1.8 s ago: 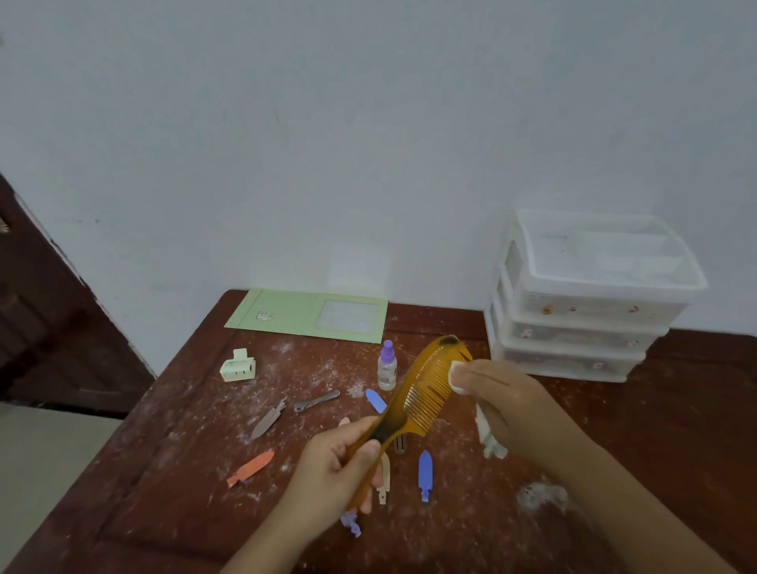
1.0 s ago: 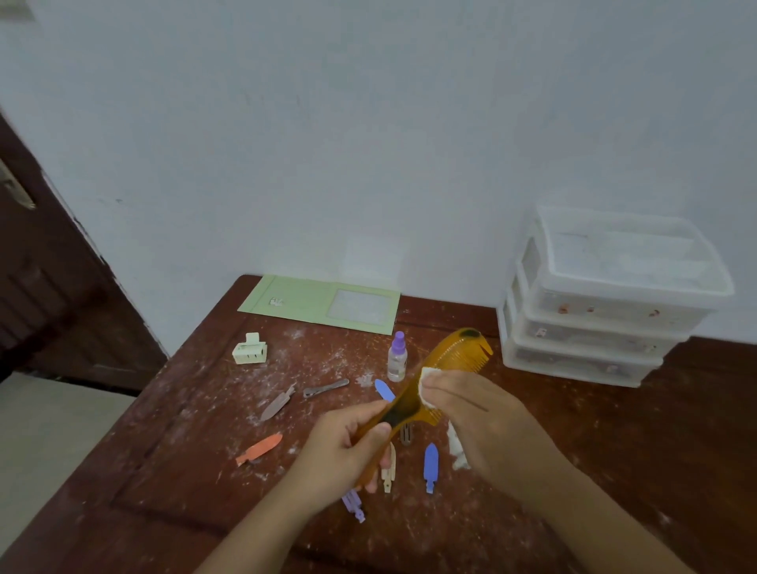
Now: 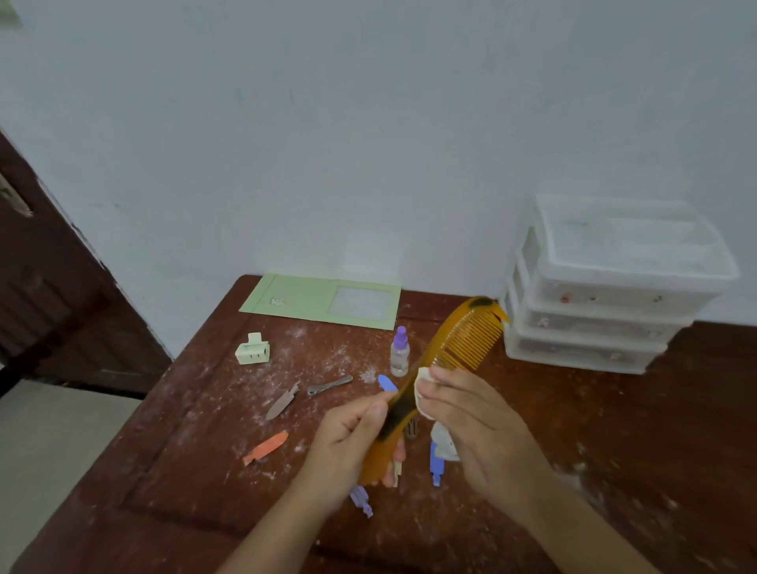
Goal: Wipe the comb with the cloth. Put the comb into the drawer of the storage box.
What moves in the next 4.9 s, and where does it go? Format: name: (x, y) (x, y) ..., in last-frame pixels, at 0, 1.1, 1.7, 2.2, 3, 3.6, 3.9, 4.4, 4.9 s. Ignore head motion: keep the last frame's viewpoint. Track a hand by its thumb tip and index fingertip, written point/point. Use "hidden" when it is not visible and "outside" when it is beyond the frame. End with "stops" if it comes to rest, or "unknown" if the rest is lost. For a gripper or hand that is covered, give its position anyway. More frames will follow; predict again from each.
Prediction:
amber plastic comb: (428, 369) (396, 393) (396, 390) (446, 473) (433, 460) (412, 427) (394, 443) (394, 423) (479, 352)
white cloth: (438, 426) (466, 434) (509, 429) (509, 440) (467, 451) (472, 435) (477, 481) (459, 485) (467, 474)
left hand: (395, 404)/(419, 403) (375, 374)/(384, 391) (353, 373)/(364, 377) (400, 491)/(439, 448) (424, 465)/(444, 467) (399, 433)/(418, 419) (386, 440)/(403, 432) (379, 417)/(394, 412) (474, 348)/(486, 339)
right hand: (443, 402)/(416, 386) (469, 376)/(449, 363) (519, 395)/(518, 374) (494, 400)/(511, 388) (455, 386)/(448, 383) (480, 398)/(472, 381) (476, 434)/(468, 432) (460, 437)/(469, 442) (615, 298)/(611, 306)

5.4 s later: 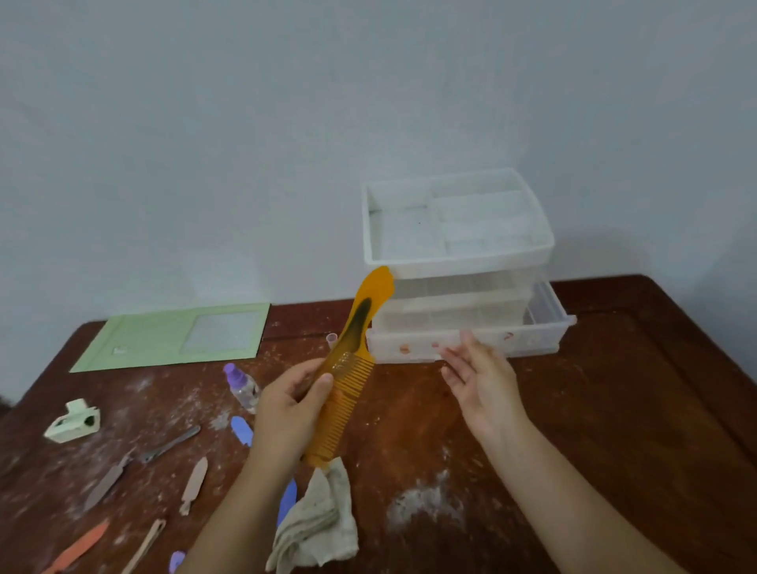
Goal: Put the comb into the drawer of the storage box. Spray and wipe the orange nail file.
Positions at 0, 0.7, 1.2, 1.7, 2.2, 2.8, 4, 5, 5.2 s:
amber plastic comb: (348, 365) (452, 317) (440, 290) stops
translucent plastic drawer: (468, 331) (469, 336) (463, 317) (457, 298) stops
small spray bottle with purple top: (242, 387) (242, 387) (242, 387) (242, 387) (240, 388) outside outside outside outside
orange clip-shaped nail file: (78, 547) (78, 547) (78, 547) (78, 547) (78, 547) (78, 547) outside outside outside
left hand: (328, 370)/(338, 357) (444, 311)/(443, 292) (383, 314)/(377, 294) (256, 462)/(259, 442) (85, 564)/(104, 547) (37, 572)/(42, 540) outside outside outside
right hand: (457, 332)/(460, 340) (480, 340)/(476, 344) (467, 311)/(468, 314) (341, 439)/(339, 433) (224, 395)/(232, 384) outside/(108, 519) outside/(108, 571) outside outside

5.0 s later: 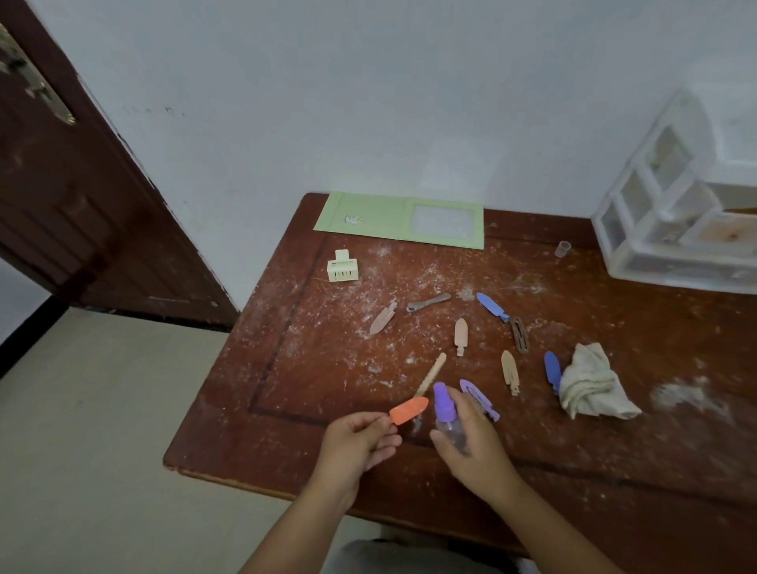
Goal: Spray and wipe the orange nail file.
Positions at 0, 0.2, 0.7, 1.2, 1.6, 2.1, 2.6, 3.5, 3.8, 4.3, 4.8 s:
white cloth: (594, 386) (594, 386) (594, 386) (594, 386) (594, 386) (594, 386) (594, 386) (594, 386) (594, 386) (594, 386) (587, 368)
small spray bottle with purple top: (448, 418) (446, 421) (447, 422) (428, 429) (429, 428) (425, 427) (440, 422) (442, 423) (455, 399) (444, 402) (444, 406)
orange clip-shaped nail file: (407, 411) (402, 411) (396, 419) (400, 415) (400, 410) (400, 410) (396, 403) (398, 405) (386, 398) (379, 374) (464, 316)
left hand: (388, 418)/(395, 419) (383, 419)/(391, 419) (378, 426)/(388, 427) (386, 420)/(397, 421) (383, 417)/(395, 418) (386, 417)/(398, 416) (383, 423)/(386, 415) (379, 416)/(380, 407) (368, 414)/(368, 407) (361, 396)/(360, 390) (454, 347)/(454, 347)
right hand: (424, 424)/(429, 387) (422, 437)/(431, 416) (427, 424)/(429, 377) (412, 429)/(408, 387) (415, 429)/(411, 392) (410, 425)/(405, 387) (419, 423)/(419, 383) (417, 423)/(425, 372) (432, 398)/(441, 365) (421, 400)/(424, 387) (565, 383)/(604, 373)

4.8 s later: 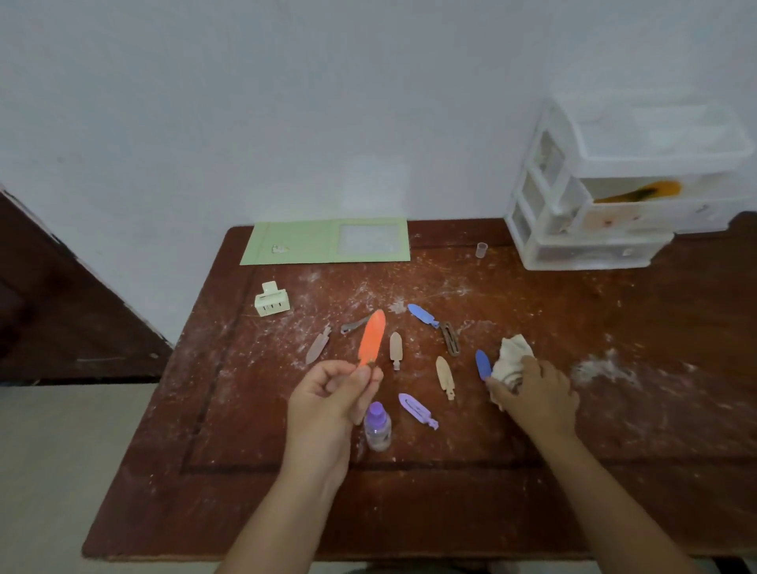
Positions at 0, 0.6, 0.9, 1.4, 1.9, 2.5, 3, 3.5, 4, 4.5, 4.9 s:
white cloth: (512, 361) (548, 390) (609, 363) (616, 377) (610, 382) (613, 401) (653, 395) (667, 399) (648, 373) (666, 361) (652, 356)
orange clip-shaped nail file: (371, 338) (495, 374) (555, 391) (577, 385) (572, 396) (586, 392) (599, 389) (589, 395) (601, 380) (586, 352) (584, 316)
left hand: (367, 370)/(362, 372) (540, 411)/(555, 404) (546, 407)/(565, 399) (569, 398)/(594, 390) (569, 414)/(587, 406) (583, 422)/(621, 418) (591, 422)/(597, 422) (569, 412)/(588, 408) (593, 387)/(622, 391) (559, 366)/(593, 370) (592, 336)/(573, 310)
right hand: (494, 379)/(527, 364) (564, 416)/(532, 382) (621, 368)/(588, 336) (613, 378)/(591, 357) (607, 392)/(586, 370) (614, 410)/(597, 390) (623, 377)/(614, 371) (624, 378)/(636, 348) (636, 373)/(607, 350) (625, 323)/(620, 311) (609, 320)/(621, 313)

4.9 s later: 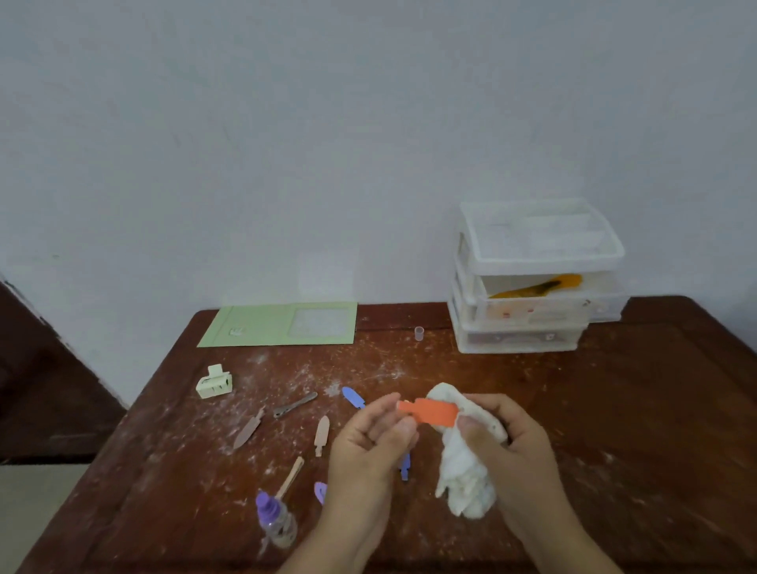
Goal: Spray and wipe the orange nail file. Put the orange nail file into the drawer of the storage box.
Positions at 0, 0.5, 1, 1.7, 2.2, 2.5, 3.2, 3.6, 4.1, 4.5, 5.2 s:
white cloth: (464, 452) (472, 423) (462, 481) (473, 460) (475, 456) (466, 459) (474, 472) (479, 479) stops
translucent plastic drawer: (550, 304) (550, 304) (550, 304) (550, 304) (550, 304) (550, 304) (569, 290) (563, 293) (437, 328) stops
small spray bottle with purple top: (276, 520) (276, 520) (276, 520) (276, 520) (276, 520) (276, 520) (276, 520) (276, 520) (276, 520) (285, 519) (374, 529)
orange clip-shaped nail file: (428, 411) (412, 406) (434, 480) (429, 457) (416, 467) (418, 426) (534, 283) (505, 311) stops
slim wooden nail file: (290, 478) (290, 478) (290, 478) (290, 478) (290, 478) (290, 478) (290, 478) (290, 478) (290, 478) (290, 478) (260, 506)
left hand: (428, 430)/(411, 405) (406, 406)/(422, 422) (435, 466)/(444, 497) (434, 455)/(449, 475) (415, 459)/(430, 465) (418, 420)/(431, 430) (540, 274)/(538, 281) (499, 287)/(498, 277) (223, 464)/(221, 465) (221, 554)/outside (292, 466)/(312, 458)
right hand: (448, 415)/(449, 409) (465, 409)/(461, 385) (437, 451)/(433, 429) (465, 442)/(445, 411) (468, 448)/(461, 427) (457, 458)/(458, 456) (554, 303)/(558, 307) (559, 302)/(564, 304) (355, 464)/(361, 460) (258, 536)/(271, 506) (346, 522)/(368, 467)

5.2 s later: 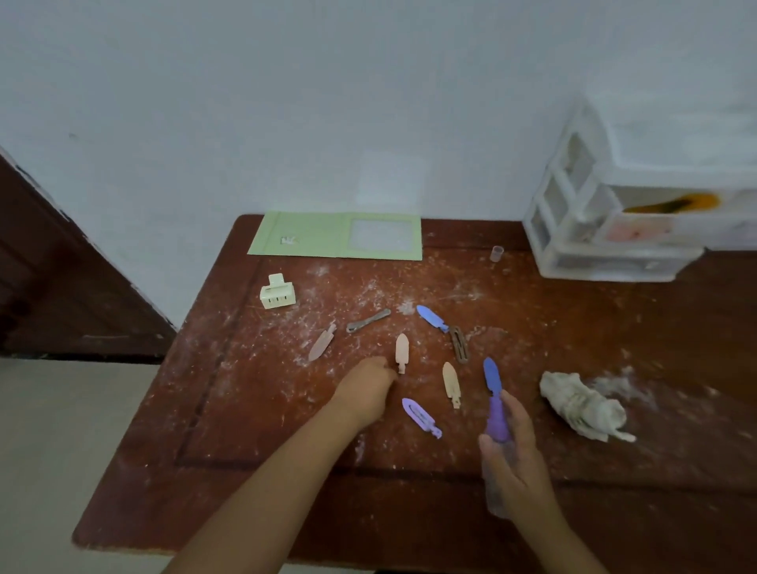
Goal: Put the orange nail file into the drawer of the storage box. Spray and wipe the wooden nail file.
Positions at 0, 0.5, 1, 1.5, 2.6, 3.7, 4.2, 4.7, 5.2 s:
white cloth: (583, 406) (583, 406) (583, 406) (583, 406) (583, 406) (583, 406) (583, 406) (565, 386) (593, 364)
small spray bottle with purple top: (498, 450) (474, 470) (411, 481) (405, 483) (408, 494) (438, 461) (419, 449) (439, 447) (461, 445)
slim wooden nail file: (350, 419) (333, 437) (384, 459) (382, 453) (379, 456) (382, 433) (351, 395) (499, 337) hidden
left hand: (380, 381)/(396, 374) (342, 402)/(346, 405) (369, 471)/(362, 480) (364, 475)/(360, 485) (354, 486)/(357, 474) (361, 462)/(368, 468) (325, 423)/(335, 410) (477, 361)/(486, 355) (555, 350)/(579, 353)
right hand: (474, 442)/(490, 389) (444, 482)/(441, 414) (396, 485)/(386, 431) (397, 487)/(390, 428) (390, 497)/(384, 436) (404, 466)/(418, 408) (380, 466)/(385, 411) (564, 393)/(560, 362) (587, 369)/(571, 343)

